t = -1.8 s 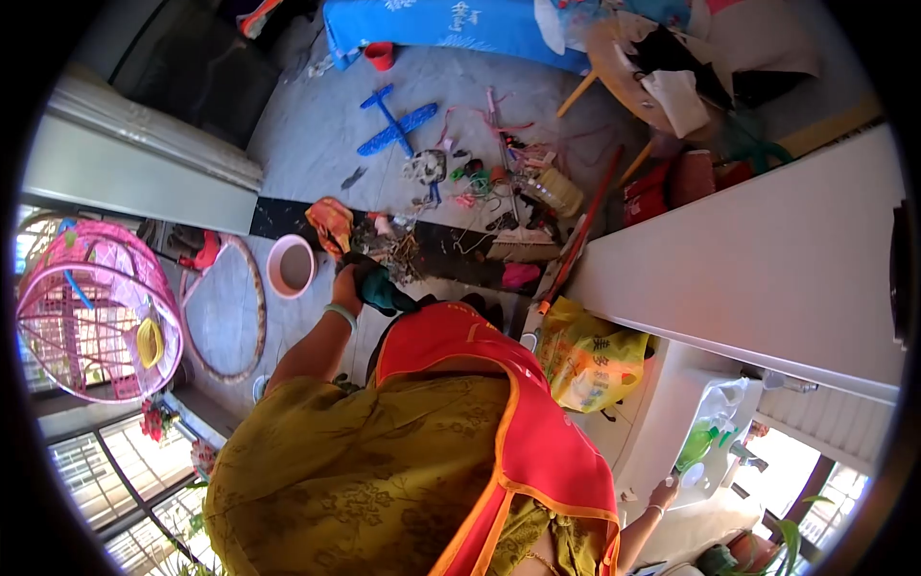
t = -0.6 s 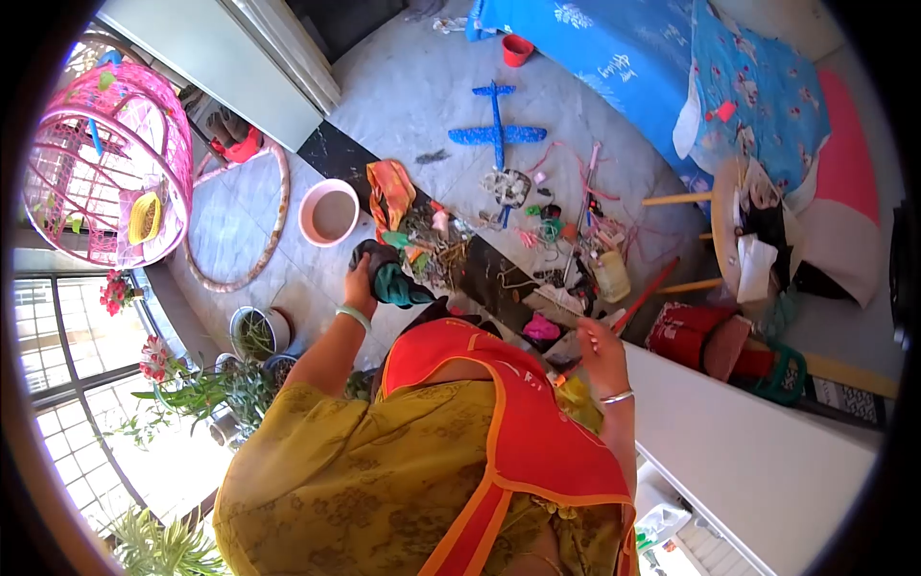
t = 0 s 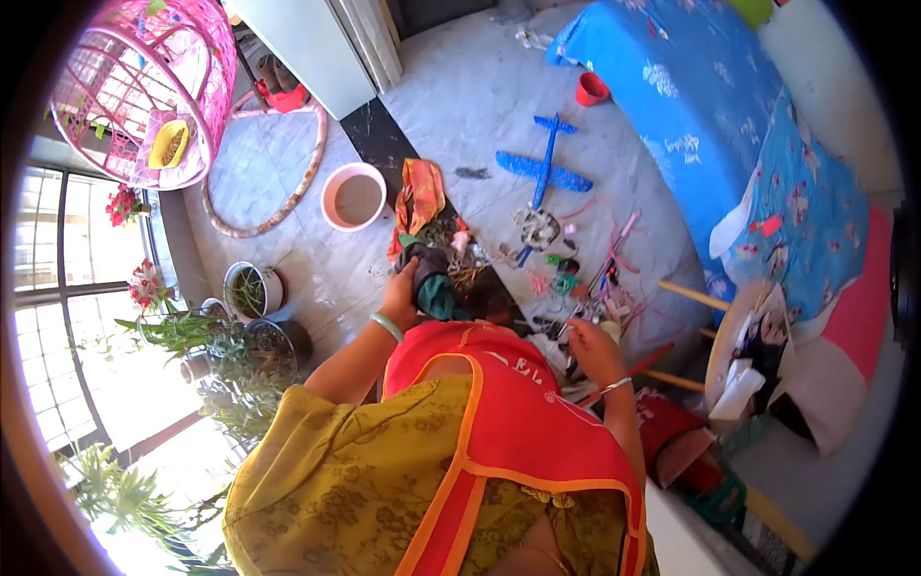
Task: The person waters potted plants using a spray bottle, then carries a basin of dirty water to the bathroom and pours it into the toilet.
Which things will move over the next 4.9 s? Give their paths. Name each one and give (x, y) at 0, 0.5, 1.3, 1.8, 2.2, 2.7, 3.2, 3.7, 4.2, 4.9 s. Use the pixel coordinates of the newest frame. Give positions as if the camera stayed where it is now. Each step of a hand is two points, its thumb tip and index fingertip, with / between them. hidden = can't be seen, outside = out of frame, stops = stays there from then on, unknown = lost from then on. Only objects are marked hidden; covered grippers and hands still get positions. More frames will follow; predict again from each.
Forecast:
dark grey and teal cloth: (430, 282) (443, 249) (446, 114) (391, 81) (374, 77) (362, 81) (349, 100) (360, 101) (376, 122) (376, 122)
left hand: (415, 257)/(422, 256) (414, 209)/(424, 209) (394, 72)/(388, 77) (370, 23)/(363, 39) (394, 50)/(390, 57) (418, 100)/(412, 106) (469, 91)/(466, 96) (515, 97)/(516, 101) (443, 147)/(442, 152) (383, 216)/(381, 229)
right hand: (570, 335)/(571, 324) (578, 238)/(573, 229) (420, 50)/(399, 41) (372, 19)/(356, 23) (362, 33)/(349, 40) (355, 44)/(351, 53) (341, 47)/(342, 54) (339, 52)/(337, 57) (351, 89)/(351, 92) (348, 170)/(343, 171)

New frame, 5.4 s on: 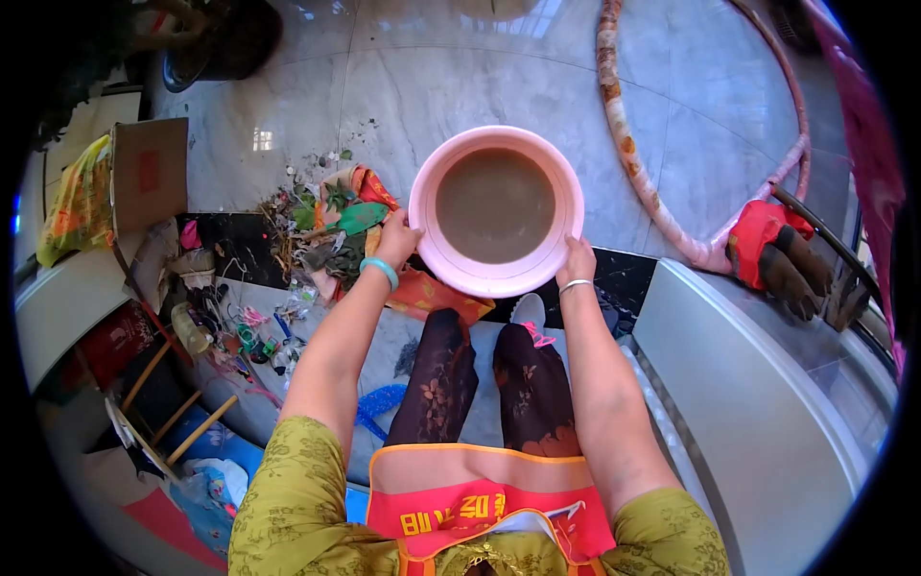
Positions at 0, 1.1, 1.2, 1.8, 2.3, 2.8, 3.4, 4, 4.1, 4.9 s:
pink plastic basin: (497, 210) outside outside outside outside outside outside outside outside outside
left hand: (420, 231)/(419, 215) outside outside outside outside outside outside outside outside outside
right hand: (566, 236)/(566, 228) outside outside outside outside outside outside outside outside outside

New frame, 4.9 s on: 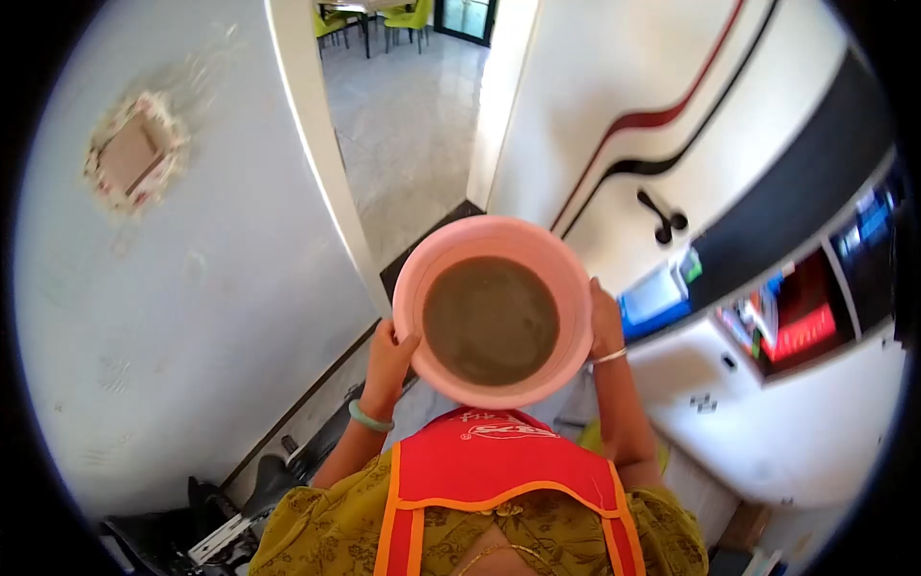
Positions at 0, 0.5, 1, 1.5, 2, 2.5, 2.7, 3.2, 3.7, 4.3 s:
pink plastic basin: (492, 311) (458, 131) (410, 65) (361, 41) (312, 36) (279, 33) (268, 34) (248, 35) (236, 33) (221, 36)
left hand: (416, 335)/(409, 328) (412, 148)/(404, 153) (381, 76)/(375, 81) (341, 53)/(337, 57) (293, 43)/(290, 47) (265, 43)/(264, 45) (255, 42)/(254, 45) (236, 43)/(235, 44) (227, 41)/(226, 43) (211, 42)/(210, 44)
right hand: (593, 279)/(575, 292) (515, 102)/(509, 119) (447, 44)/(445, 56) (388, 23)/(385, 30) (334, 20)/(331, 26) (297, 21)/(297, 23) (284, 21)/(285, 23) (263, 24)/(264, 26) (248, 23)/(250, 25) (232, 28)/(232, 30)

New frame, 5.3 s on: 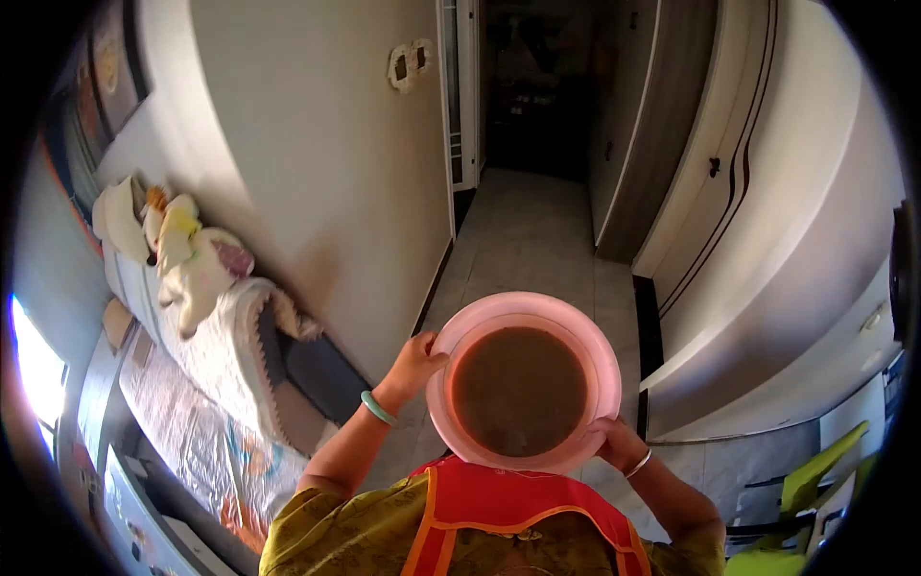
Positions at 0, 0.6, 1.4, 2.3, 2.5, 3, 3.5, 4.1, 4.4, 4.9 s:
pink plastic basin: (522, 383) (513, 197) (502, 135) (499, 106) (488, 104) (448, 98) (414, 94) (387, 102) (378, 110) (362, 120)
left hand: (446, 353)/(442, 349) (466, 179)/(459, 183) (431, 78)/(430, 61) (493, 109)/(491, 116) (485, 107)/(482, 113) (454, 99)/(450, 104) (430, 95)/(424, 101) (400, 100)/(395, 105) (386, 108)/(381, 114) (362, 124)/(359, 129)
right hand: (590, 420)/(580, 410) (562, 216)/(557, 221) (537, 139)/(533, 142) (522, 105)/(520, 111) (510, 102)/(508, 107) (465, 94)/(461, 99) (422, 88)/(421, 93) (395, 98)/(392, 102) (391, 103)/(389, 109) (379, 114)/(376, 118)

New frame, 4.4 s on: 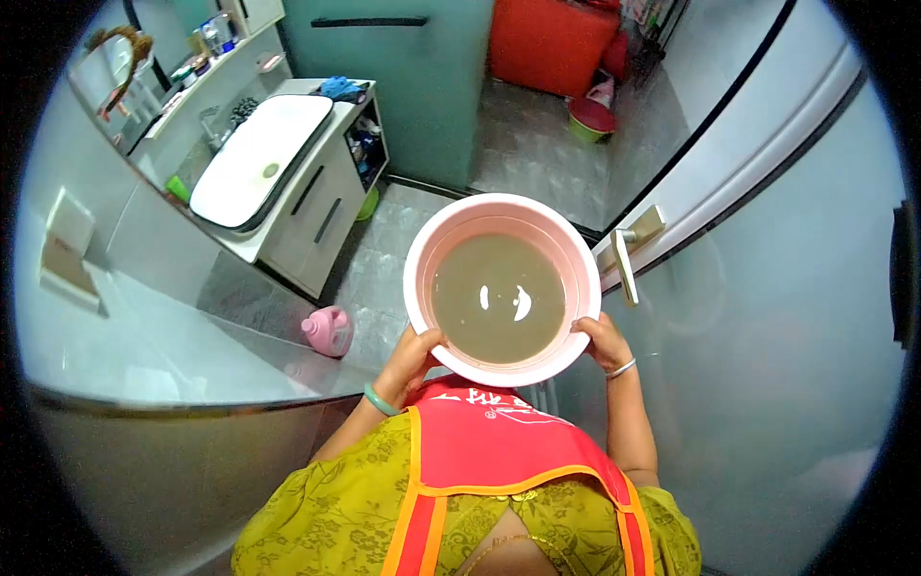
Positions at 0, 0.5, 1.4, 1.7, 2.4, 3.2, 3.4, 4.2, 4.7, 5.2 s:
pink plastic basin: (501, 289) (524, 230) (548, 115) (557, 75) (509, 74) (462, 92) (460, 97) (479, 69) stops
left hand: (450, 336)/(453, 312) (466, 244)/(474, 236) (512, 116)/(516, 118) (529, 81)/(531, 83) (493, 77)/(493, 81) (448, 89)/(448, 91) (443, 97)/(443, 103) (471, 79)/(471, 83) stops
right hand: (578, 321)/(567, 313) (570, 278)/(566, 270) (582, 146)/(581, 145) (593, 96)/(590, 96) (544, 86)/(543, 89) (491, 99)/(491, 100) (489, 99)/(490, 101) (511, 71)/(513, 75) (506, 62)/(506, 67) (505, 73)/(505, 78)

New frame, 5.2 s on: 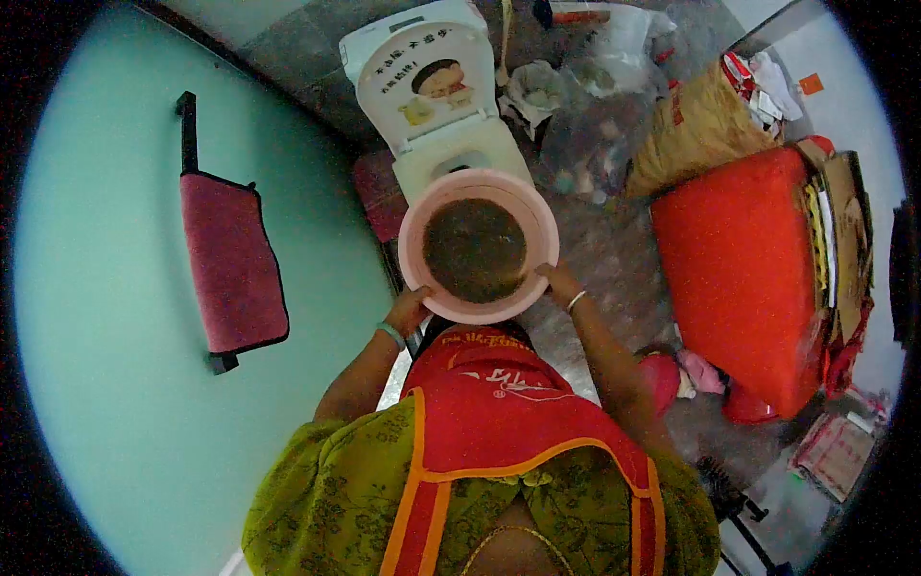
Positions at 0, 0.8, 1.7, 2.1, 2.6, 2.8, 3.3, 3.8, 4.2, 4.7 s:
pink plastic basin: (478, 246) (451, 245) (469, 213) (453, 218) (462, 240) (520, 235) (763, 364) (825, 408) (881, 376) (882, 268)
left hand: (428, 286)/(434, 281) (410, 244)/(409, 249) (499, 155)/(472, 155) (422, 192)/(422, 192) (401, 269)/(405, 272) (432, 259)/(436, 259) unknown
right hand: (536, 265)/(537, 260) (493, 270)/(493, 275) (492, 253)/(492, 261) (490, 244)/(488, 251) (511, 248)/(507, 251) (566, 262)/(563, 260) (747, 416)/(745, 413) (798, 439)/(797, 435) (863, 396)/(862, 392) (882, 287)/(879, 284)

